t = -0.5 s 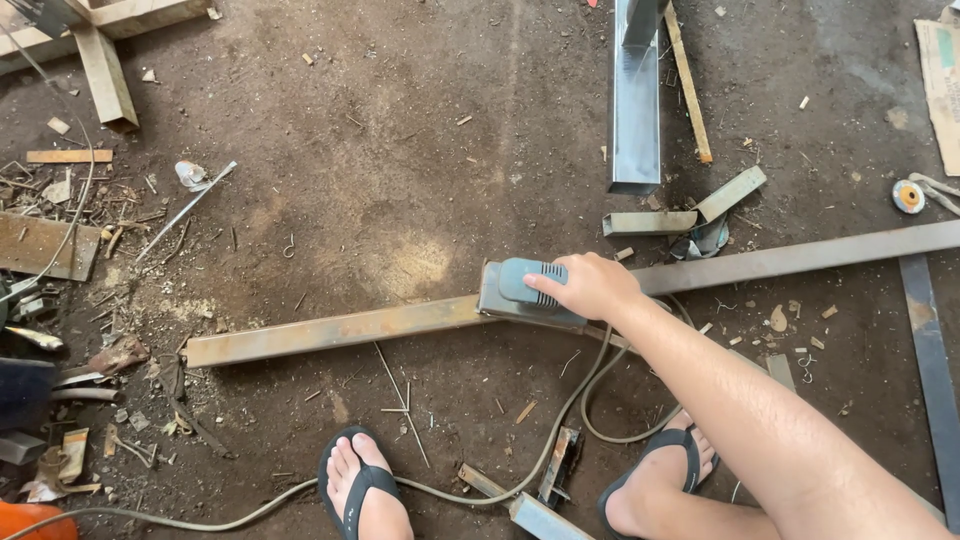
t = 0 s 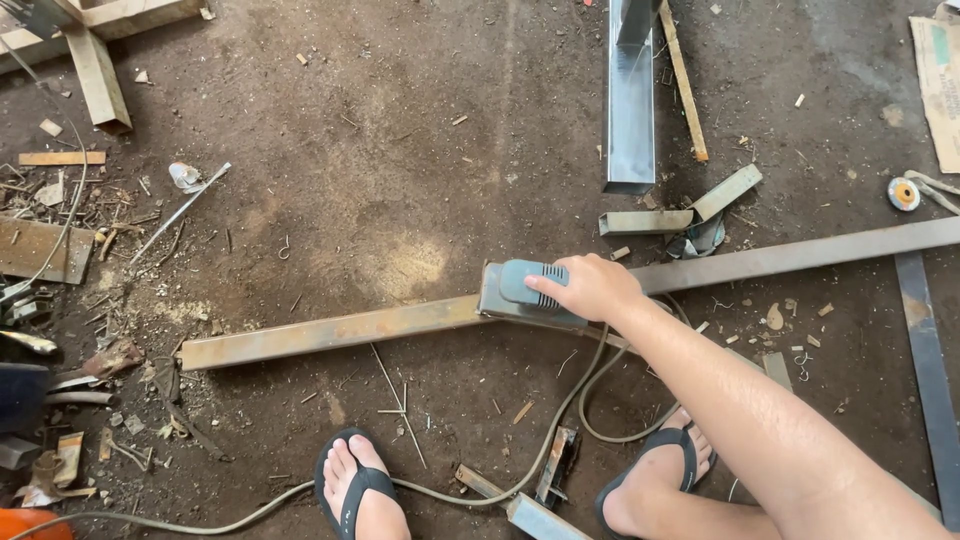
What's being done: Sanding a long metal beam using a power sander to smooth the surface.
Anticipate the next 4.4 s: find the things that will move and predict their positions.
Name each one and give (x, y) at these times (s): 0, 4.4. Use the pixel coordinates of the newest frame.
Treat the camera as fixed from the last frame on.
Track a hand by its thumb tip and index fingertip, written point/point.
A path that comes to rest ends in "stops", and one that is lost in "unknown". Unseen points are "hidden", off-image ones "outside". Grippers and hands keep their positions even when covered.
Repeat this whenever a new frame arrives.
blue-grey power sander: (531, 293) (563, 280)
left hand: (351, 440)/(336, 435) (355, 436)/(364, 451)
right hand: (530, 280)/(555, 279) (557, 262)/(591, 280)

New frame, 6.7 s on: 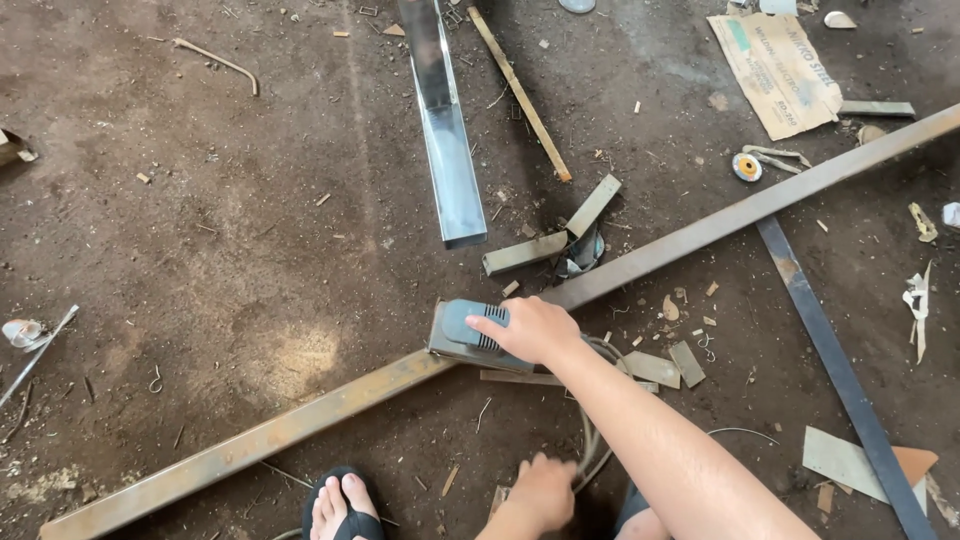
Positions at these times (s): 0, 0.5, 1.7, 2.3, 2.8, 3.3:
blue-grey power sander: (478, 332) (489, 320) (493, 327) (497, 325) (492, 322) (494, 316)
grey power cord: (585, 457) (587, 469) (553, 449) (557, 447) (546, 445) (546, 445)
left hand: (560, 490)/(570, 485) (345, 483)/(331, 478) (365, 498)/(347, 469) (347, 475)/(325, 477) stops
right hand: (467, 319)/(507, 314) (483, 302)/(523, 321) (490, 312)/(522, 316) (494, 306)/(528, 320) (485, 304)/(522, 304) (489, 299)/(526, 313)

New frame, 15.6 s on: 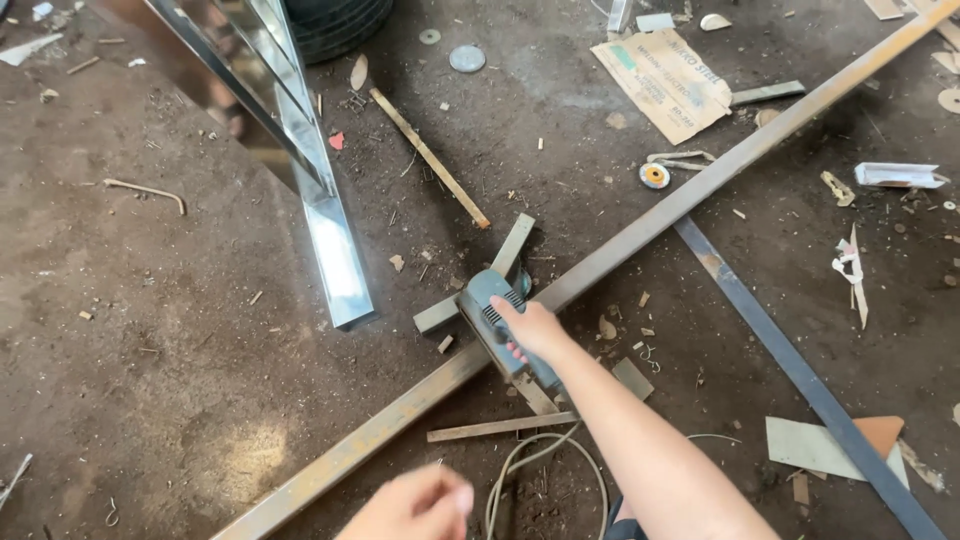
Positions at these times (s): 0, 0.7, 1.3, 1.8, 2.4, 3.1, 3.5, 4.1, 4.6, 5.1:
blue-grey power sander: (497, 315) (513, 309) (515, 313) (514, 316) (517, 312) (530, 307) (530, 305) (534, 302) stops
right hand: (491, 301)/(507, 330) (504, 352)/(531, 320) (745, 414)/(746, 392) (757, 415)/(758, 411) (750, 419)/(755, 414) stops

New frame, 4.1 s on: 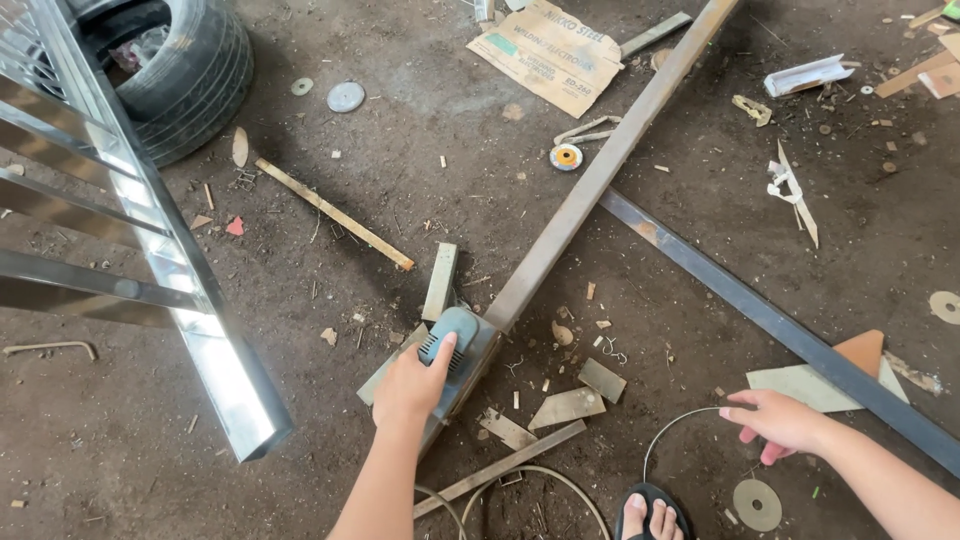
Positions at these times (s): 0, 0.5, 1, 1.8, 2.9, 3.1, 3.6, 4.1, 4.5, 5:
blue-grey power sander: (456, 348) (460, 343) (456, 342) (468, 338) (469, 334) (470, 335) (473, 331) stops
left hand: (451, 333)/(421, 345) (456, 329)/(425, 335) (451, 330)/(425, 332) (467, 325)/(433, 339) (470, 320)/(434, 332) (469, 323)/(434, 338) (472, 318)/(437, 331) stops

